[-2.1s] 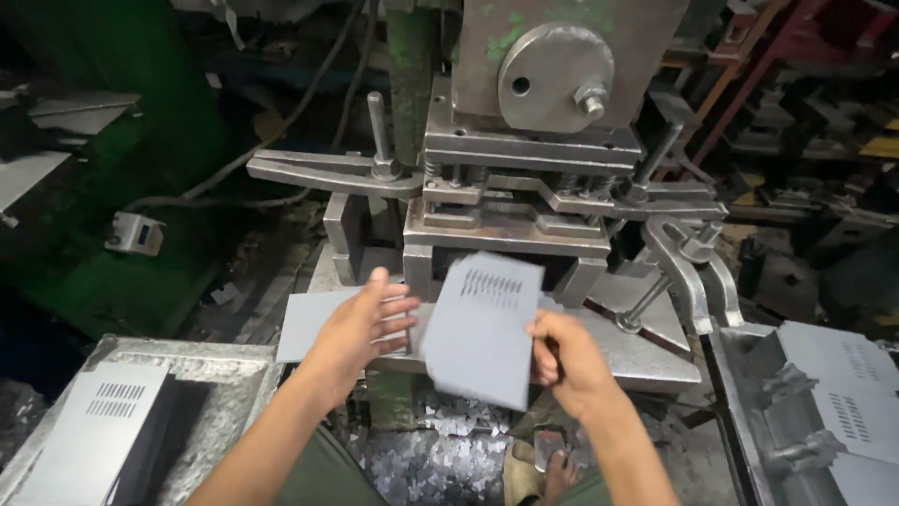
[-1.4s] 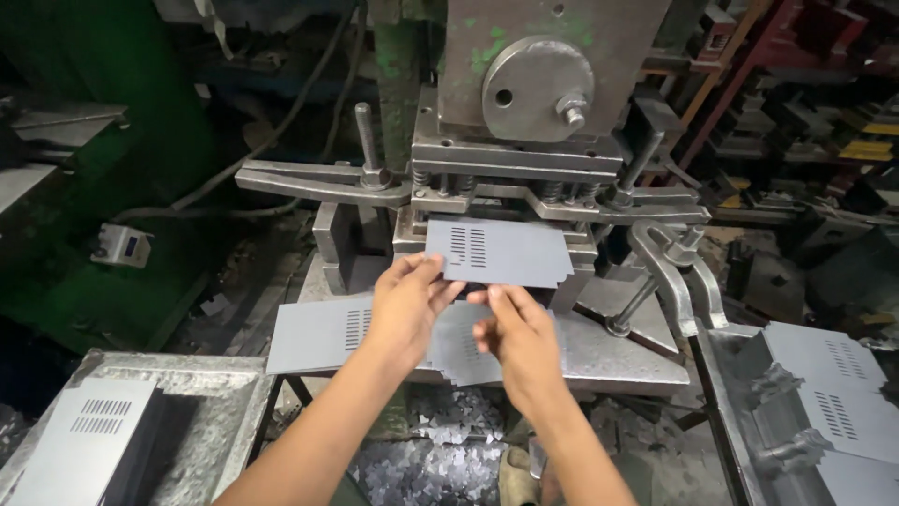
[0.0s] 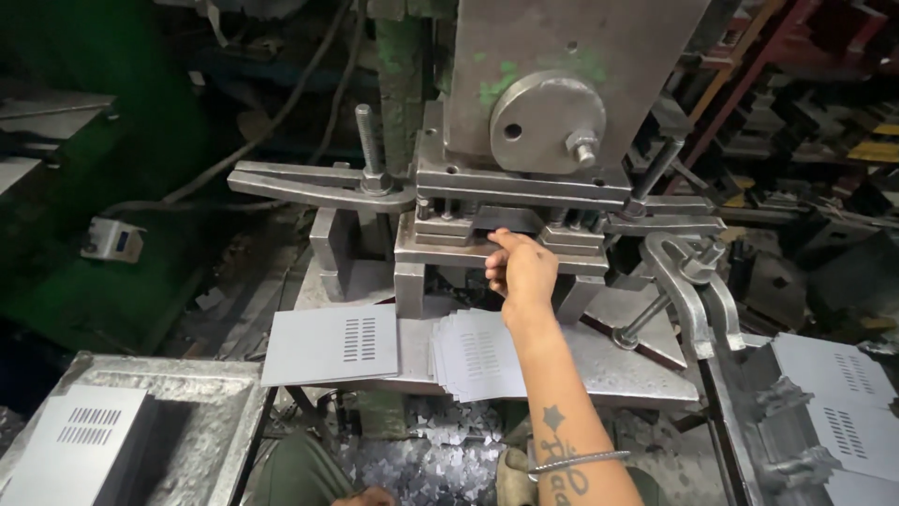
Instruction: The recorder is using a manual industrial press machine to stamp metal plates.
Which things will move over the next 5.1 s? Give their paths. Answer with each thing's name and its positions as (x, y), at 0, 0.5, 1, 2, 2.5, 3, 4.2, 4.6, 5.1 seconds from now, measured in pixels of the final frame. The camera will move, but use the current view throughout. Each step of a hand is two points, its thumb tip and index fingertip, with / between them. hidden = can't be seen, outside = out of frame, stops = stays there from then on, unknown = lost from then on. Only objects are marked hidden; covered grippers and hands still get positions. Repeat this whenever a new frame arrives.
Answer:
notched slotted metal plate: (508, 221) (500, 242) (495, 341) hidden hidden hidden hidden hidden hidden
stack of notched metal plates: (475, 354) (475, 354) (475, 354) (475, 354) (475, 354) (475, 354) (475, 354) (475, 354) (452, 370)
right hand: (500, 235)/(498, 234) (509, 259)/(505, 265) (513, 379)/(509, 392) (510, 405)/(496, 299) (472, 400)/(452, 304) (379, 396)/(374, 312) (499, 404)/(481, 314) (493, 413)/(483, 315) (489, 401)/(483, 310)

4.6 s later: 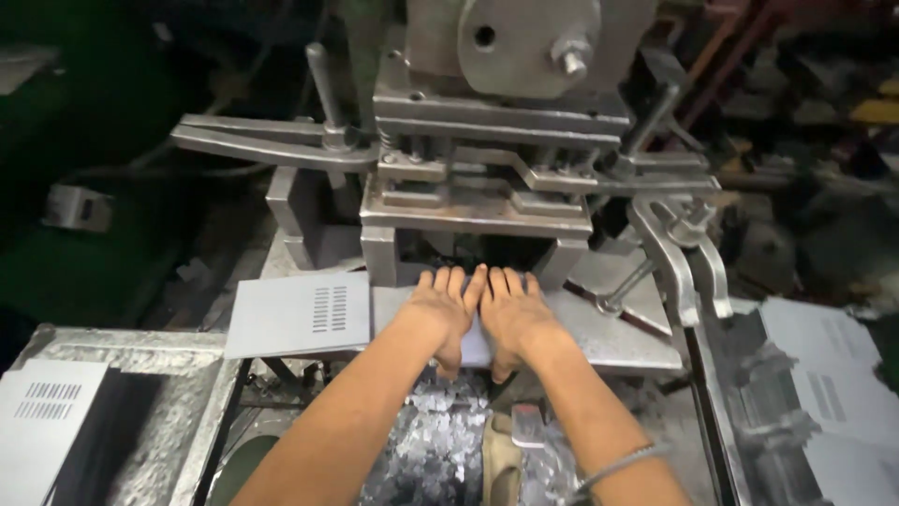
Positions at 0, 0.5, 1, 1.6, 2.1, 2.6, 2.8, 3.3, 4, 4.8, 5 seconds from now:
stack of notched metal plates: (475, 342) (469, 331) (472, 321) (475, 322) (468, 320) (472, 320) (472, 322) (474, 333) (474, 308) stops
left hand: (446, 373)/(478, 266) (432, 374)/(479, 264) (439, 373)/(473, 263) (447, 392)/(479, 262) (438, 365)/(473, 259) (444, 372)/(475, 263) (442, 382)/(470, 266) (429, 377)/(472, 273) (469, 350)/(446, 246) (423, 271)/(409, 283) (433, 275)/(419, 284)
right hand: (503, 380)/(491, 279) (499, 368)/(491, 274) (513, 373)/(492, 276) (501, 385)/(491, 272) (508, 364)/(490, 272) (498, 372)/(490, 270) (504, 380)/(488, 268) (514, 380)/(487, 278) (495, 367)/(504, 256) (532, 279)/(547, 295) (536, 284)/(548, 299)

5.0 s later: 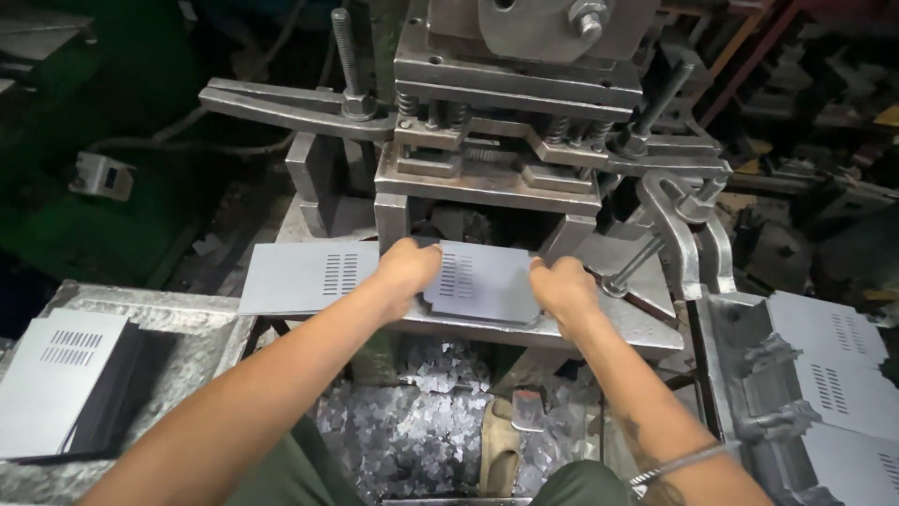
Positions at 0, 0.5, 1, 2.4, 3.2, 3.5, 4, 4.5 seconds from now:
stack of notched metal plates: (483, 282) (496, 291) (477, 342) (516, 282) (510, 282) (500, 280) (510, 333) (480, 315)
left hand: (437, 247)/(424, 258) (500, 263)/(479, 251) (448, 313)/(427, 324) (481, 290)/(457, 236) (472, 299)/(458, 273) (471, 299)/(457, 272) (522, 266)/(520, 210) (398, 342)/(400, 343)
right hand: (539, 263)/(551, 280) (551, 352)/(534, 342) (490, 341)/(492, 353) (550, 312)/(584, 269) (534, 315)/(574, 236) (525, 304)/(532, 262) (519, 345)/(524, 345) (479, 322)/(473, 337)

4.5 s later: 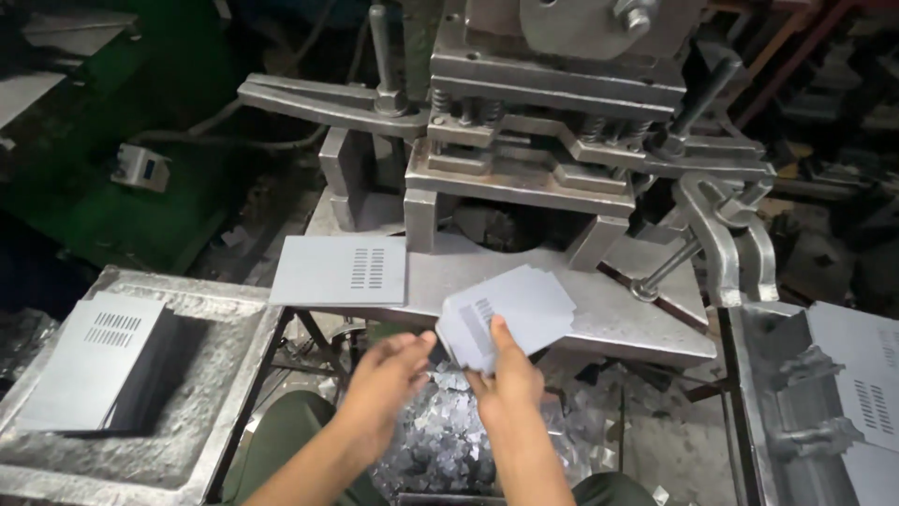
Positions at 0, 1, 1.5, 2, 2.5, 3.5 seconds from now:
stack of notched metal plates: (506, 316) (501, 288) (500, 290) (503, 288) (500, 287) (493, 290)
left hand: (424, 340)/(425, 341) (461, 288)/(433, 277) (456, 292)/(440, 262) (426, 292)/(455, 243) (431, 300)/(453, 238) (435, 265)/(435, 268)
right hand: (504, 324)/(497, 338) (571, 279)/(578, 287) (546, 303)/(565, 303) (563, 331)/(559, 264) (561, 331)/(559, 266) (563, 312)/(554, 311)

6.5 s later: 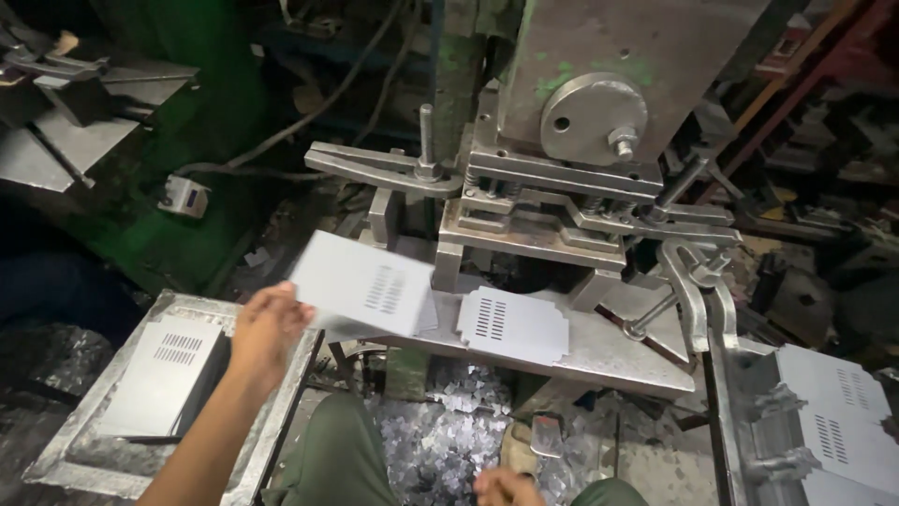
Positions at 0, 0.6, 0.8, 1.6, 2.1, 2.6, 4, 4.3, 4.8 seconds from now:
slotted grey metal plate: (361, 282) (532, 240) (538, 221) (542, 224) (544, 221) (545, 221) (534, 281) (536, 257) (540, 221)
left hand: (291, 290)/(296, 291) (451, 281)/(467, 284) (397, 395)/(409, 390) (347, 438)/(356, 432) (342, 441)/(352, 435) (344, 442)/(353, 435) (465, 264)/(466, 265) (480, 261)/(482, 263) (438, 332)/(445, 330)
right hand: (494, 470)/(488, 472) (538, 250)/(529, 250) (537, 232)/(529, 232) (539, 231)/(533, 231) (540, 231)/(533, 232) (538, 231)/(531, 233) (586, 294)/(574, 303) (547, 292)/(539, 291) (545, 229)/(540, 229)

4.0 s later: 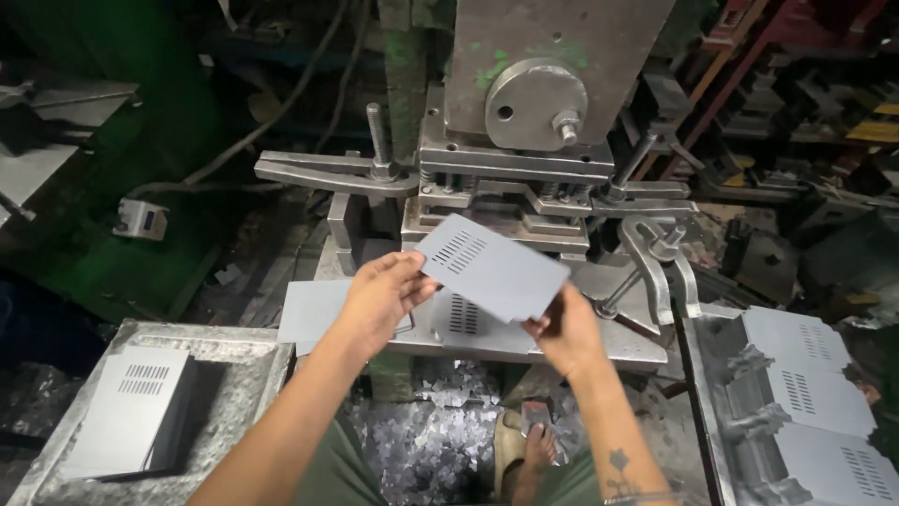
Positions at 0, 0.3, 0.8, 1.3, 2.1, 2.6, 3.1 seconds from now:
slotted grey metal plate: (492, 267) (491, 243) (496, 207) (497, 206) (504, 204) (504, 294) (486, 318)
left hand: (420, 257)/(422, 259) (437, 253)/(439, 255) (403, 328)/(412, 325) (321, 326)/(330, 321) (310, 325)/(283, 336) (310, 324)/(286, 337) (278, 311)/(280, 316)
right hand: (545, 274)/(534, 284) (505, 276)/(498, 276) (502, 213)/(498, 214) (500, 215)/(495, 215) (495, 216)/(498, 219) (497, 322)/(498, 321) (492, 340)/(476, 362)

